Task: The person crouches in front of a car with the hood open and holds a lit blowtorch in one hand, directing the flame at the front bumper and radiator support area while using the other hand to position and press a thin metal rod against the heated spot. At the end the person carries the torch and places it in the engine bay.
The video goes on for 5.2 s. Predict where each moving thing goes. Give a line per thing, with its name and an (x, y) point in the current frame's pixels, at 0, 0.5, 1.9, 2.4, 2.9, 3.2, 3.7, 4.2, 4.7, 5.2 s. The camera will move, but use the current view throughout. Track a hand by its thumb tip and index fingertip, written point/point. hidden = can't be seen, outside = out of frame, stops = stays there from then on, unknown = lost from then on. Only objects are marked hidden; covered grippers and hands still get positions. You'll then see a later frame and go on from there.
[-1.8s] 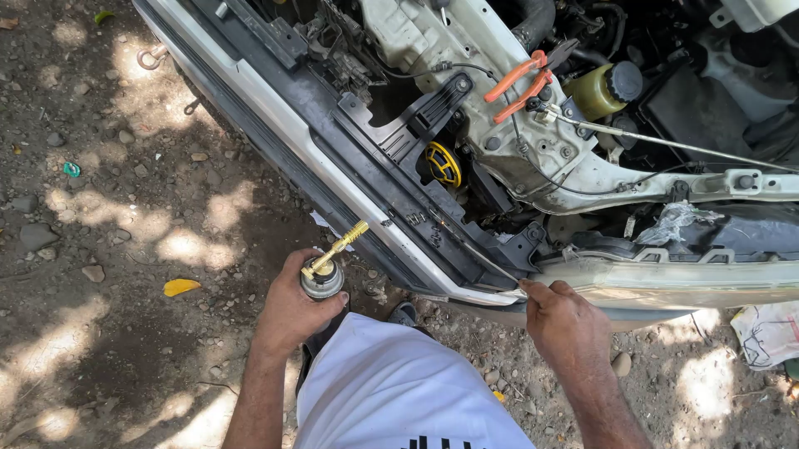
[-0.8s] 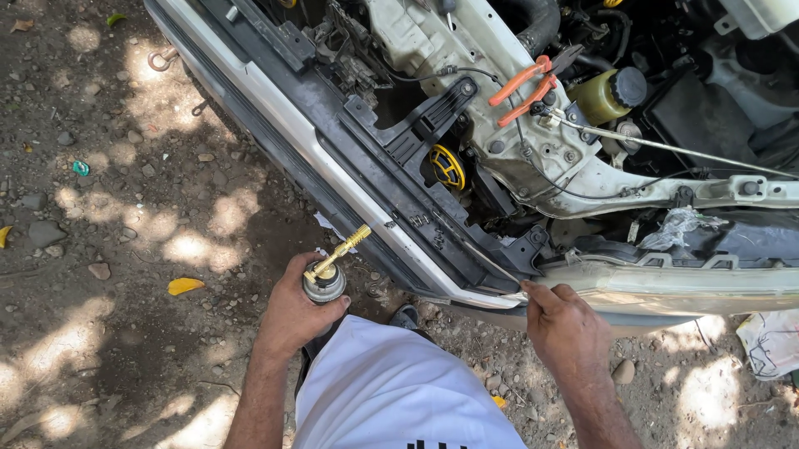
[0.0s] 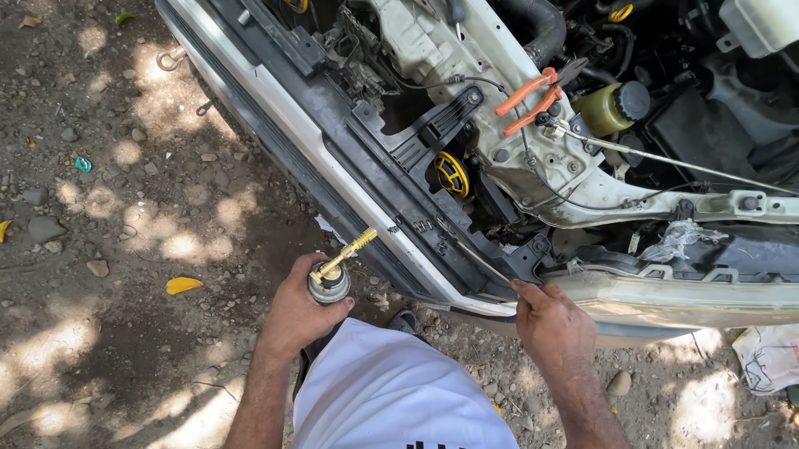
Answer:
gas blowtorch with brass nozzle: (331, 277) (333, 279) (344, 297) (348, 293) stops
thin metal rod tool: (486, 263) (485, 264) (488, 288) (489, 288) (489, 286) (491, 285) (492, 283) (494, 261) (493, 259) (489, 257)
left hand: (349, 302)/(328, 262) (351, 303)/(332, 262) (355, 325)/(345, 282) (358, 321)/(346, 278) (358, 318)/(346, 275) stops
right hand: (524, 295)/(517, 284) (522, 295)/(517, 286) (527, 316)/(522, 304) (528, 318)/(522, 305) (530, 317)/(524, 304) (531, 316)/(526, 303) (531, 314)/(527, 303) (533, 292)/(529, 282) (529, 289)/(527, 280) (524, 288)/(520, 279)

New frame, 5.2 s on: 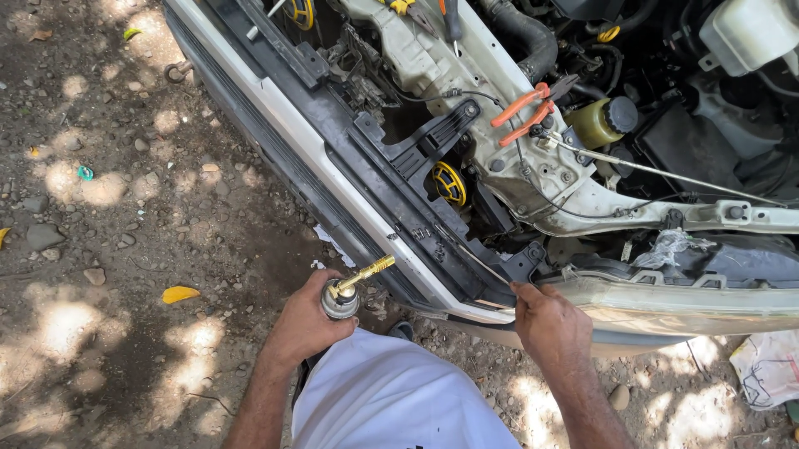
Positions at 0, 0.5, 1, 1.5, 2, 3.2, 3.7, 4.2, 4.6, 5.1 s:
gas blowtorch with brass nozzle: (343, 294) (340, 294) (340, 293) (349, 292) (343, 286) (318, 274) (322, 277) (326, 278) stops
thin metal rod tool: (484, 264) (482, 261) (483, 261) (483, 262) (479, 282) (461, 265) (462, 267) stops
left hand: (354, 321)/(341, 280) (352, 322)/(340, 281) (352, 320)/(340, 279) (359, 319)/(347, 278) (354, 311)/(344, 270) (345, 297)/(320, 252) (347, 301)/(324, 256) (350, 303)/(328, 257) stops
right hand: (519, 295)/(515, 287) (520, 293)/(515, 285) (523, 293)/(516, 283) (520, 296)/(514, 285) (513, 312)/(508, 299) (497, 295)/(487, 280) (499, 301)/(491, 282) (500, 304)/(493, 286) stops

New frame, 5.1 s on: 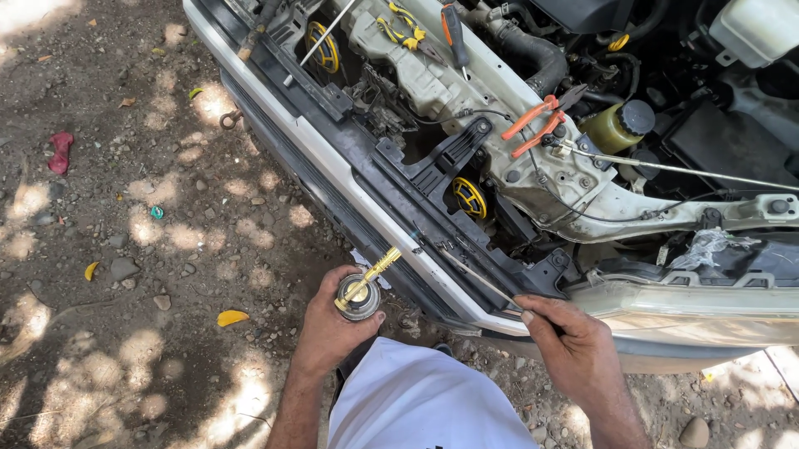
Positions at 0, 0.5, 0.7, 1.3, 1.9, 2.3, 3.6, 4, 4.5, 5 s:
thin metal rod tool: (488, 284) (491, 287) (492, 286) (494, 288) (496, 286) (498, 286) (502, 290) stops
right hand: (529, 318)/(521, 301) (532, 322)/(524, 305) (533, 322)/(526, 305) (535, 325)/(527, 307) (534, 324)/(528, 306) (538, 324)/(532, 305) (541, 332)/(535, 315) stops

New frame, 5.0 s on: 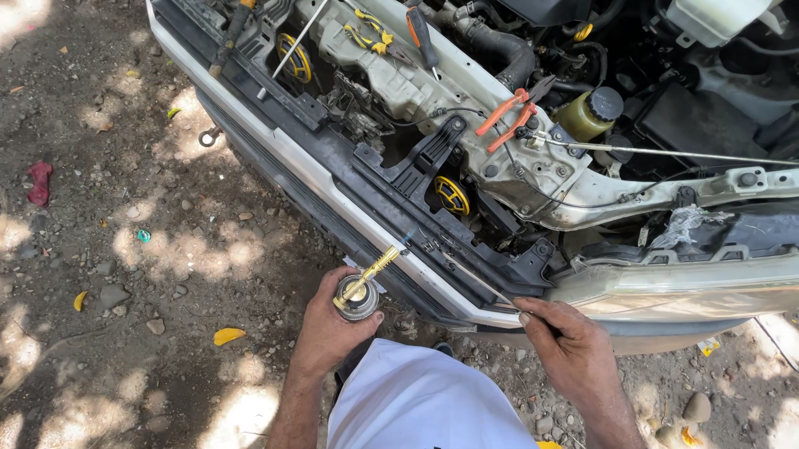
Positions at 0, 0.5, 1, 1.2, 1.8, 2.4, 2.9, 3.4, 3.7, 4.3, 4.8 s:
thin metal rod tool: (486, 284) (493, 279) (488, 266) stops
right hand: (525, 321)/(522, 301) (531, 310)/(527, 298) (530, 297)/(522, 282) (530, 295)/(521, 283) (531, 296)/(519, 281) (532, 302)/(523, 287) (532, 302)/(523, 287) (523, 296)/(512, 281) (524, 295)/(515, 280) stops

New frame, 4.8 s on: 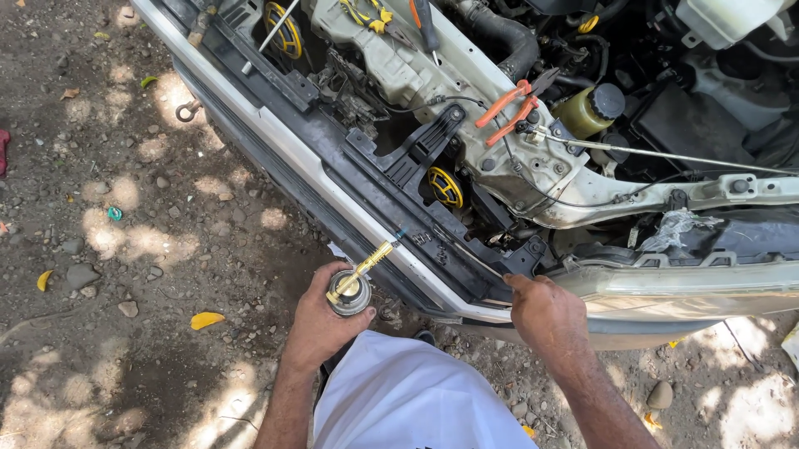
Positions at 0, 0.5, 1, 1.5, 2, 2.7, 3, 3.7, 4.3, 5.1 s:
thin metal rod tool: (478, 259) (478, 260) (477, 255) (483, 260) (479, 260) (479, 267) (484, 271) stops
right hand: (519, 291)/(510, 279) (521, 287)/(513, 281) (526, 284)/(512, 274) (535, 285)/(522, 278) (522, 292)/(515, 274) (520, 296)/(518, 279) (524, 300)/(520, 284) (533, 304)/(526, 285) stops

